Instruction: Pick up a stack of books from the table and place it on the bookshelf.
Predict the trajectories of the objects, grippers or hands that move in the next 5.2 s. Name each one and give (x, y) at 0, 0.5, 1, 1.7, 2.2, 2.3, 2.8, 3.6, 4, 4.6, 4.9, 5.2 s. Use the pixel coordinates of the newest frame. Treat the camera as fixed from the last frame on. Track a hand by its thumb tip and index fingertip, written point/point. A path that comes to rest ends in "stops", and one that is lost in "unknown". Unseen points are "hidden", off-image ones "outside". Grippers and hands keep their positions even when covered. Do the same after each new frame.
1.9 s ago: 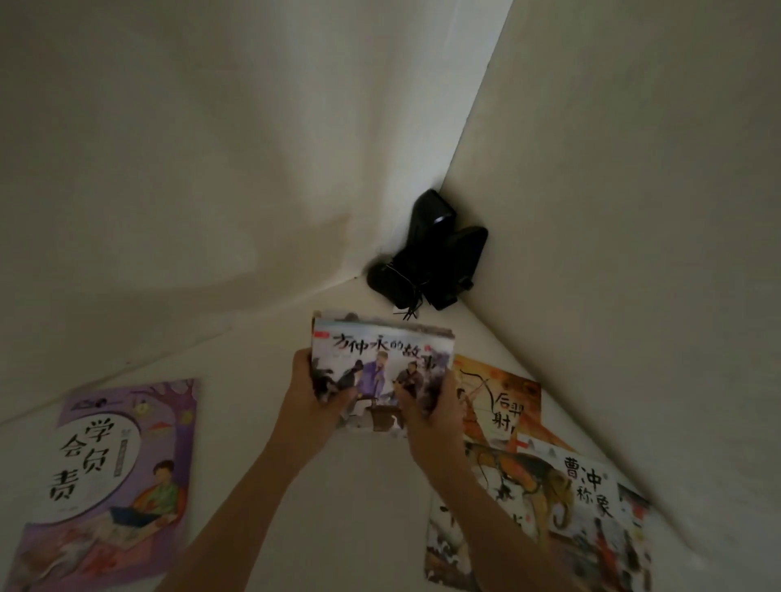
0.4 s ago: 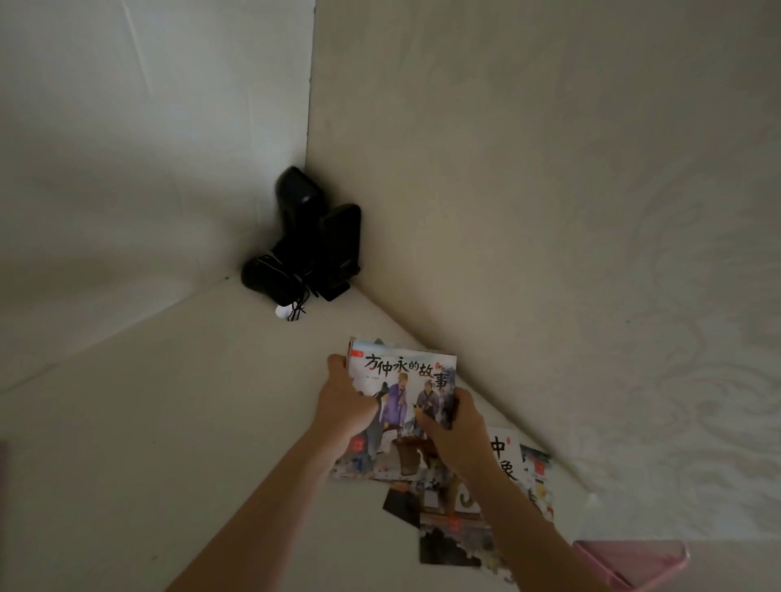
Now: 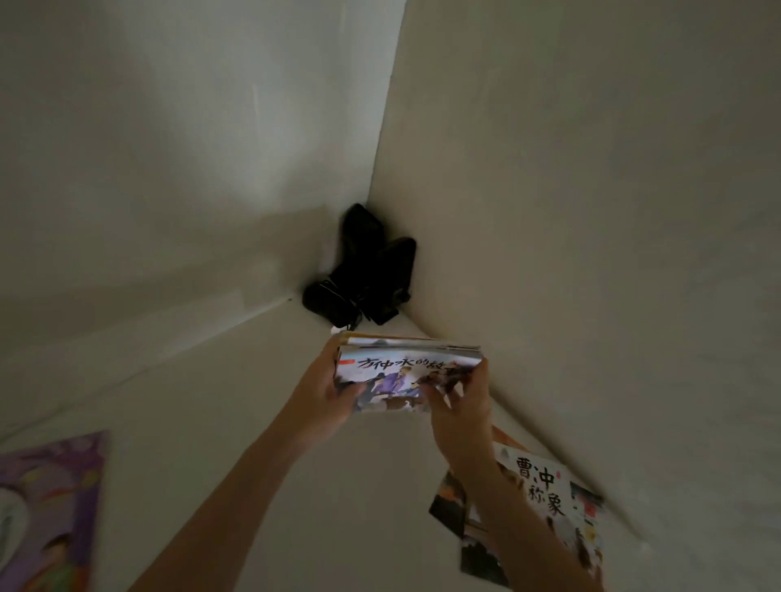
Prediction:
stack of picture books with robed figures on the cover: (403, 373) (398, 398) (399, 392) (380, 359) hidden hidden hidden hidden hidden hidden hidden hidden
left hand: (363, 378)/(368, 338) (360, 419)/(350, 389) (353, 340)/(350, 351) (327, 384)/(319, 355) unknown
right hand: (424, 385)/(445, 358) (408, 422)/(427, 398) (428, 379)/(424, 389) (404, 391)/(422, 364) unknown

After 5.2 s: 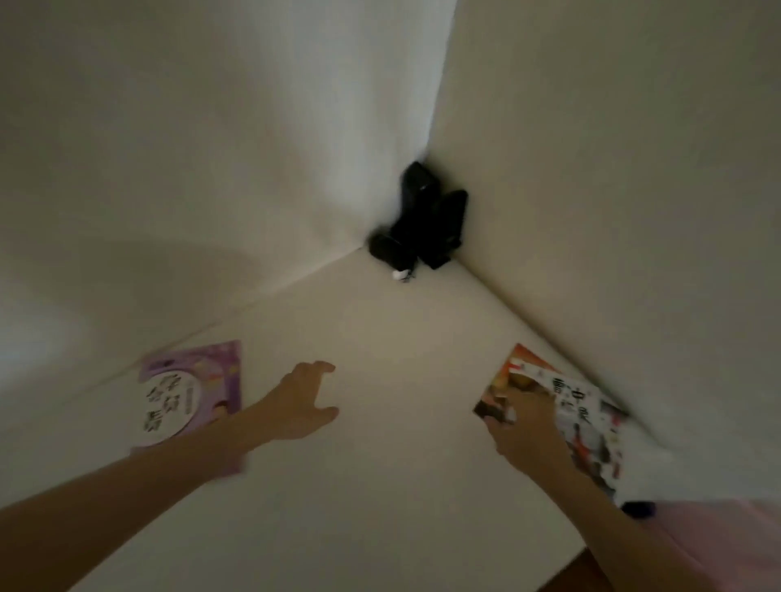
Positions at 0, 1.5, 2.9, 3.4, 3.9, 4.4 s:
stack of picture books with an elephant on the cover: (561, 421) (434, 409) (238, 396) (188, 417) (221, 395) (162, 403)
purple book: (189, 406) (189, 406) (189, 406) (189, 406) (308, 384) (241, 390)
left hand: (339, 404)/(331, 362) (411, 397)/(389, 365) (212, 423)/(199, 406) (153, 438)/(126, 435) (194, 414)/(169, 405) (205, 392)/(180, 405)
right hand: (485, 415)/(492, 408) (445, 413)/(469, 404) (270, 394)/(282, 376) (220, 409)/(231, 400) (313, 373)/(313, 371) (259, 354)/(252, 357)

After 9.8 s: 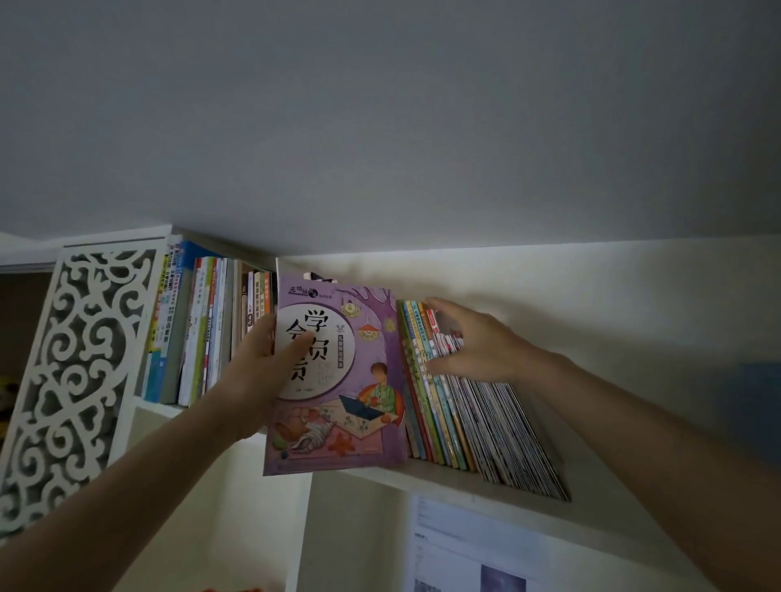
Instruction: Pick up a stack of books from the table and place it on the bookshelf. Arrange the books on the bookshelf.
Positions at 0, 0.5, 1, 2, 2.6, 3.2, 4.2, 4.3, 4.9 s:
purple book: (338, 376) (362, 371) (411, 351) (451, 383) (450, 391) stops
left hand: (312, 332)/(310, 319) (336, 327)/(336, 313) (398, 293)/(387, 282) (459, 414)/(441, 350) (493, 438)/(442, 335) (431, 434)/(419, 343) (336, 386)/(327, 315) (328, 370)/(318, 306) (316, 275)/(309, 263)
right hand: (422, 364)/(425, 292) (440, 360)/(436, 297) (465, 353)/(470, 292) (447, 383)/(442, 294) (501, 463)/(498, 421) (491, 468)/(519, 361) (334, 354)/(337, 286) (333, 346)/(344, 271) (319, 340)/(314, 277)

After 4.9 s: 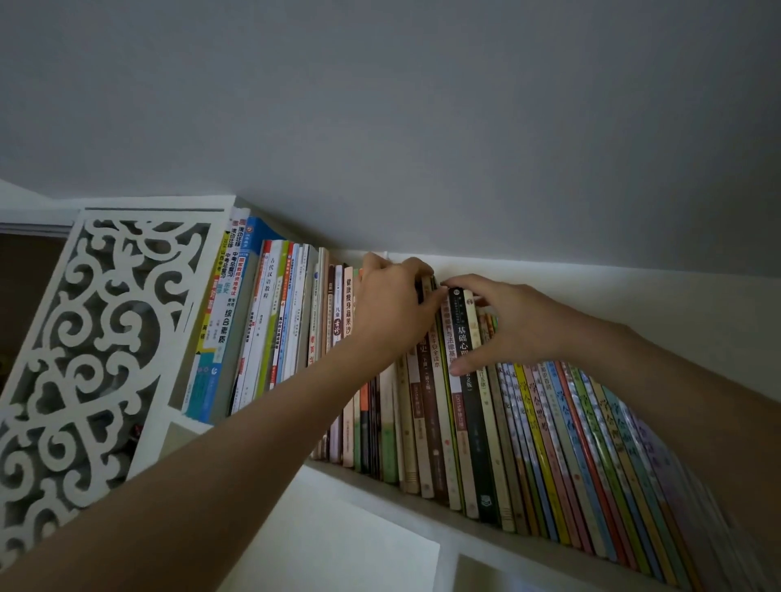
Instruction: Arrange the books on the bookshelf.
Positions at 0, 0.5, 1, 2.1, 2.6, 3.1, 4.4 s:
green insect book: (442, 391) (443, 394) (440, 388) (254, 374) (260, 366) (301, 347) (396, 381)
left hand: (443, 280)/(426, 263) (442, 290)/(402, 239) (438, 332)/(432, 329) (219, 360)/(204, 329) (226, 361)/(220, 331) (272, 336)/(265, 307) (404, 391)/(393, 323)
right hand: (452, 368)/(439, 282) (451, 370)/(435, 286) (452, 392)/(434, 287) (409, 349)/(429, 289) (369, 313)/(377, 271) (390, 311)/(407, 272) (399, 327)/(396, 267)

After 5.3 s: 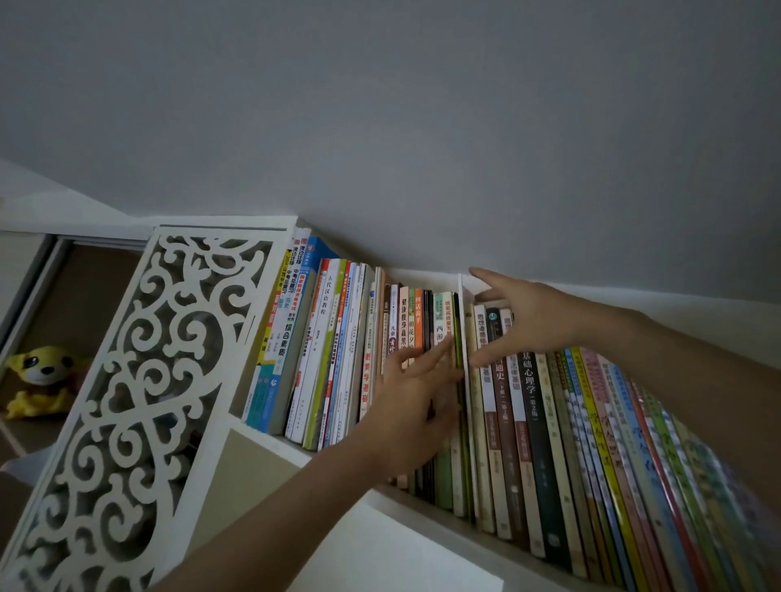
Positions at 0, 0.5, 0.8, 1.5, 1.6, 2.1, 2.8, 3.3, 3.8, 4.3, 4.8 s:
magazine with a white horse on the cover: (467, 397) (468, 390) (473, 400) (301, 340) (275, 350) (290, 360) (293, 354) (303, 354) (380, 369) stops
left hand: (458, 401)/(472, 355) (473, 359)/(465, 359) (471, 348)/(459, 352) (271, 297)/(265, 272) (251, 309)/(247, 279) (259, 327)/(253, 292) (272, 315)/(267, 278) (295, 307)/(290, 281) (381, 332)/(376, 345) (382, 392)/(378, 362) (380, 428)/(374, 340)
right hand: (468, 360)/(466, 266) (472, 365)/(460, 302) (471, 364)/(463, 307) (448, 336)/(463, 300) (426, 321)/(451, 277) (379, 323)/(393, 292) (379, 305)/(382, 282) (385, 305)/(412, 310) (388, 338)/(404, 297) (390, 335)/(411, 302) (365, 322)/(380, 254)

